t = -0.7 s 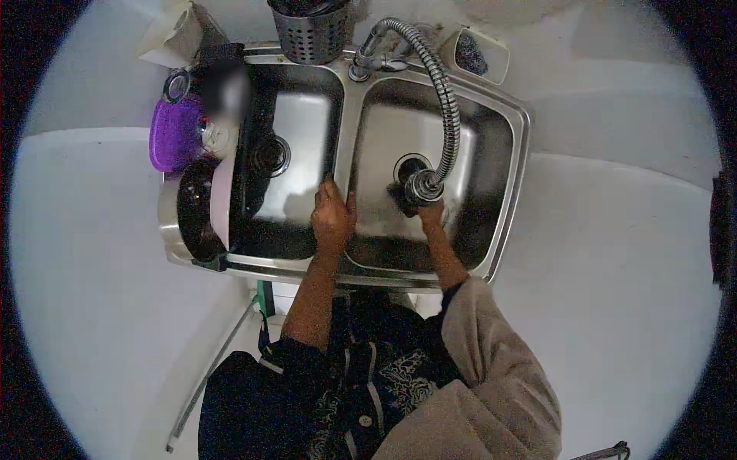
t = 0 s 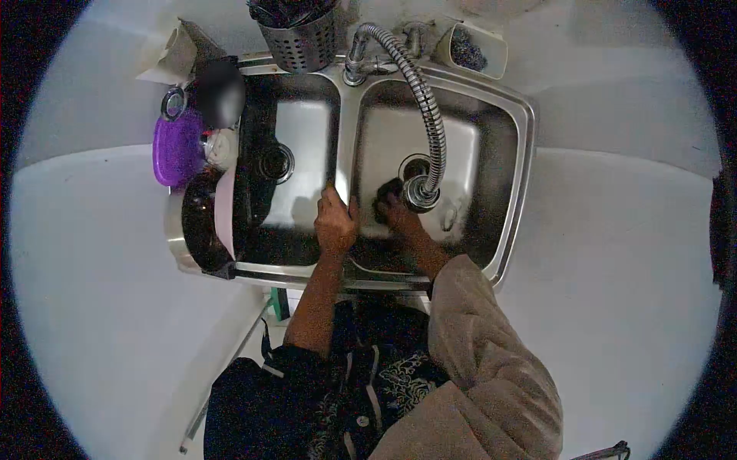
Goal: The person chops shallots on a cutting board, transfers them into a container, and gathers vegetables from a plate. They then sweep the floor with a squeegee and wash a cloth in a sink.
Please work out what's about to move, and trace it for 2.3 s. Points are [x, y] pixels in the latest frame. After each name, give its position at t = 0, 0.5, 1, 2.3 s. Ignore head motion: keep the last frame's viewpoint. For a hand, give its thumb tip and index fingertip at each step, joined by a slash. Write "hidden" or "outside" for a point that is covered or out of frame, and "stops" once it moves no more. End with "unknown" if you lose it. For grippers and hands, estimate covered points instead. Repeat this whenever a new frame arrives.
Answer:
dark cleaning cloth: [388, 199] [456, 184] [401, 197] [492, 264]
right hand: [386, 211]/[381, 195] [459, 197]/[470, 180] [423, 185]/[424, 174] [492, 279]/[503, 267]

